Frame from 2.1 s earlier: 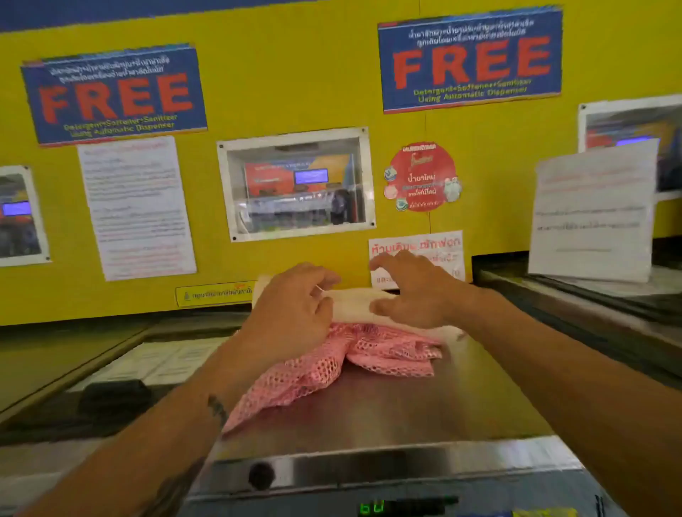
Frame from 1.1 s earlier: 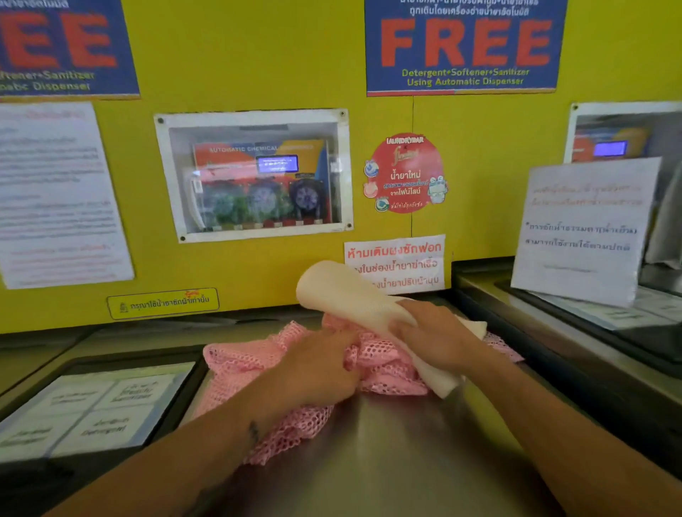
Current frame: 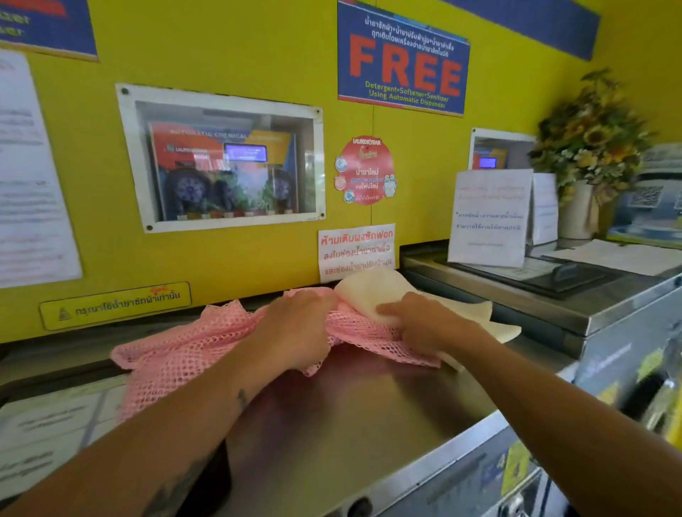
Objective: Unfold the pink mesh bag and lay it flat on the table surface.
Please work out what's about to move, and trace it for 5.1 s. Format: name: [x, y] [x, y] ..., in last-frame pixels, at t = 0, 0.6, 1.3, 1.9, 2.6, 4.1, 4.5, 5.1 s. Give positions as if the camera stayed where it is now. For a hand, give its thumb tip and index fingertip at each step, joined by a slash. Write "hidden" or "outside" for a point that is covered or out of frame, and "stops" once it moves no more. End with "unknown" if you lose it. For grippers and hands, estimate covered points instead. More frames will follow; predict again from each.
white cloth bag: [421, 301] [437, 332] stops
pink mesh bag: [192, 352] [192, 352] [315, 342] [296, 331] [227, 331] [248, 378] [247, 385] [229, 387]
pink mesh bag: [357, 330] [344, 356] [389, 270] [406, 299] [391, 295] stops
left hand: [317, 326]/[335, 296] [298, 329]/[304, 305] [328, 305]/[332, 281] [282, 322]/[298, 301] [179, 307]/[197, 296] [89, 315]/[118, 356] [191, 397]/[184, 343] [191, 369]/[183, 338]
right hand: [408, 325]/[384, 299] [311, 342]/[317, 281] [398, 244]/[386, 224] [413, 298]/[397, 287] [285, 305]/[273, 298] [318, 283]/[303, 282] [251, 321]/[249, 325] [244, 347]/[237, 342]

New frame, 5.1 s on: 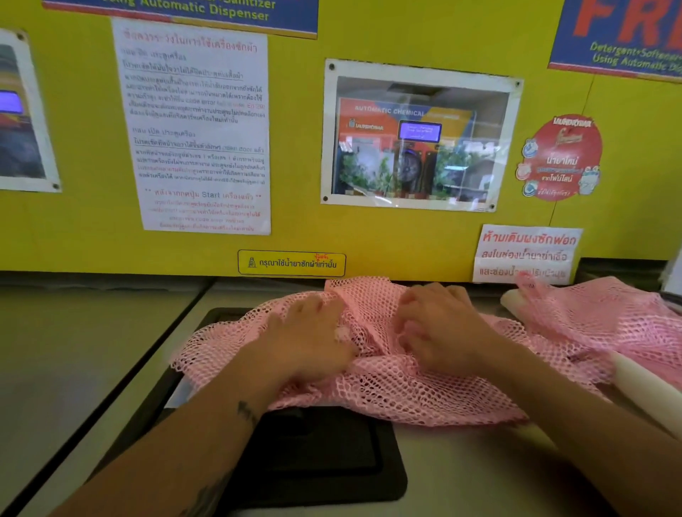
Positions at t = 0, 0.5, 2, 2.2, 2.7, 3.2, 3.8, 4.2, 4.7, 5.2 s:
pink mesh bag: [384, 368] [376, 367] [355, 360] [364, 355] [374, 344] [353, 372] [356, 346] [323, 353] [326, 349] [310, 380]
left hand: [356, 340]/[346, 308] [354, 322]/[341, 301] [312, 346]/[295, 316] [321, 355]/[315, 354] [289, 309]/[279, 311] [282, 301]/[275, 302] [233, 335]/[219, 319] [206, 330]/[207, 328] [257, 316]/[255, 314] [226, 294]/[223, 300]
right hand: [402, 332]/[394, 325] [431, 310]/[423, 289] [410, 335]/[420, 287] [411, 312]/[413, 277] [296, 382]/[283, 341] [323, 328]/[318, 298] [277, 368]/[252, 330] [299, 430]/[274, 403] [271, 475]/[234, 446] [317, 335]/[304, 332]

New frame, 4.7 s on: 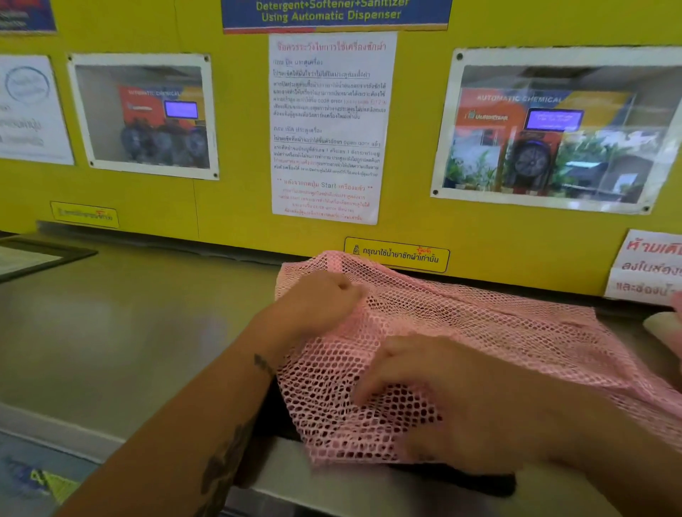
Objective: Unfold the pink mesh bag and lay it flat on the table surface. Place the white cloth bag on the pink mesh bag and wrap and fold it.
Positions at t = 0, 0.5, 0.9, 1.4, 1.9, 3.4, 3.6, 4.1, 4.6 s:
pink mesh bag: [437, 336] [418, 362] [419, 362] [384, 405] [425, 396] [443, 415] [443, 415] [592, 447] [606, 441]
left hand: [365, 297]/[360, 296] [341, 273]/[337, 279] [361, 413]/[366, 361] [247, 274]/[289, 277] [338, 331]/[344, 314] [492, 380]/[478, 332] [487, 431]/[466, 354] [666, 452]/[663, 430] outside
right hand: [384, 434]/[353, 401] [425, 322]/[412, 317] [445, 409]/[426, 386] [456, 398]/[427, 359] [556, 353]/[541, 332] [582, 426]/[549, 362] [623, 453]/[582, 374] outside/[634, 318] [646, 379]/[586, 355]

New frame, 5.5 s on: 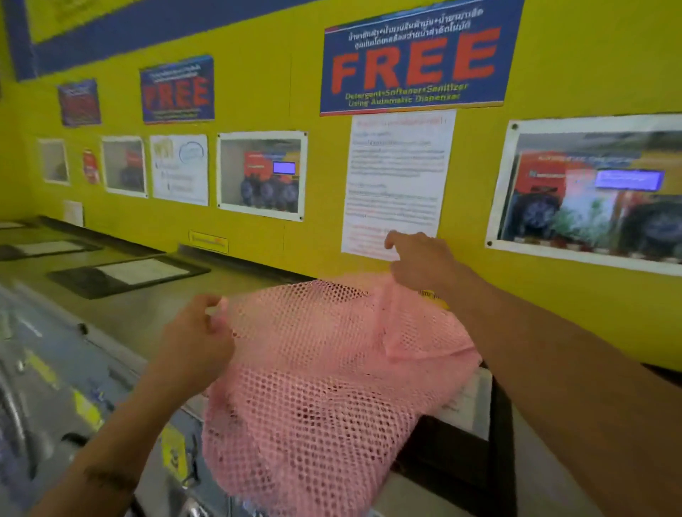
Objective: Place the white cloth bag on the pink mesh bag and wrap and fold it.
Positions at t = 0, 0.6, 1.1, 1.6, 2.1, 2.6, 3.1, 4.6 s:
pink mesh bag: [325, 373] [337, 379] [328, 375] [326, 379] [378, 367] stops
pink mesh bag: outside outside outside outside outside outside outside [635, 411]
left hand: [224, 335]/[228, 303] [359, 362]/[347, 331] [346, 356]/[333, 330] [349, 356]/[334, 331] [492, 319]/[496, 302] outside [641, 323]/[662, 281] [555, 403]/[554, 404]
right hand: [397, 265]/[390, 249] [408, 332]/[391, 324] [395, 277]/[388, 265] [369, 336]/[369, 325] [577, 353]/[554, 325] outside outside [681, 449]/[627, 389]

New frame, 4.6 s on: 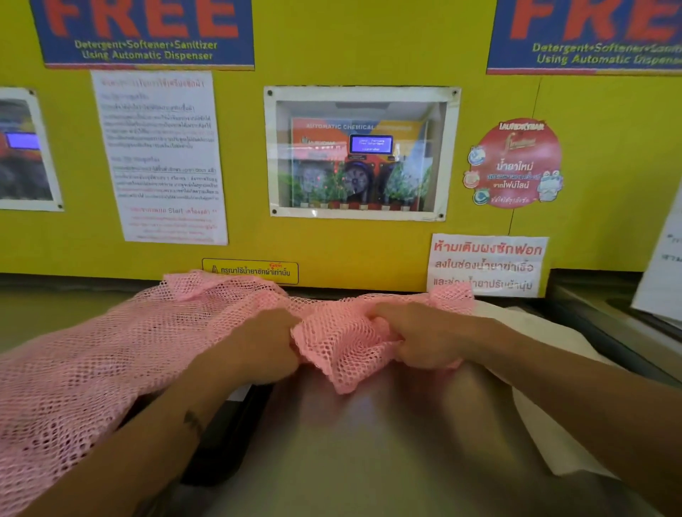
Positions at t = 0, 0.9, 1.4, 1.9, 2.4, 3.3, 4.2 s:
pink mesh bag: [346, 336] [384, 391] [372, 412] [369, 409] [227, 404] [351, 399] [325, 426]
left hand: [307, 346]/[311, 347] [331, 405]/[344, 377] unknown
right hand: [385, 352]/[360, 318] [450, 410]/[405, 377] [512, 354]/[472, 348] [457, 259]/[447, 254] [304, 258]/[303, 263] [371, 291]/[368, 268] [444, 413]/[423, 376]

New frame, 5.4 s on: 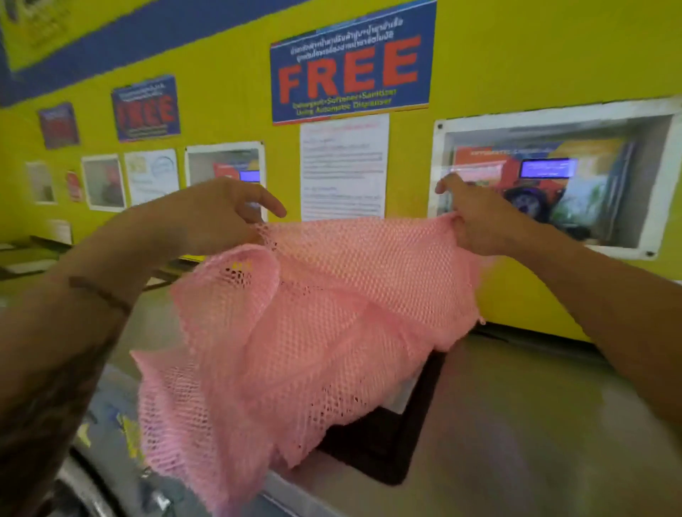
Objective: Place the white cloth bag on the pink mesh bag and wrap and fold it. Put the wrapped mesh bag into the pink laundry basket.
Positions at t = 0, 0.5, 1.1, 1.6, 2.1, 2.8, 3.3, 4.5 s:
white cloth bag: outside outside outside outside outside outside outside [651, 446]
pink mesh bag: [330, 320] [235, 204] [274, 377] [286, 363] [268, 372] [292, 367] stops
left hand: [268, 241]/[292, 219] [191, 151]/[204, 138] [298, 325]/[308, 325] [298, 333]/[314, 317] [299, 326]/[302, 319] [409, 298]/[424, 294] outside [426, 362]/[419, 292]
right hand: [459, 225]/[438, 193] [380, 182]/[373, 152] [406, 305]/[394, 292] [359, 302]/[353, 277] [343, 299]/[341, 274] [512, 357]/[491, 326] outside [603, 416]/[591, 370]

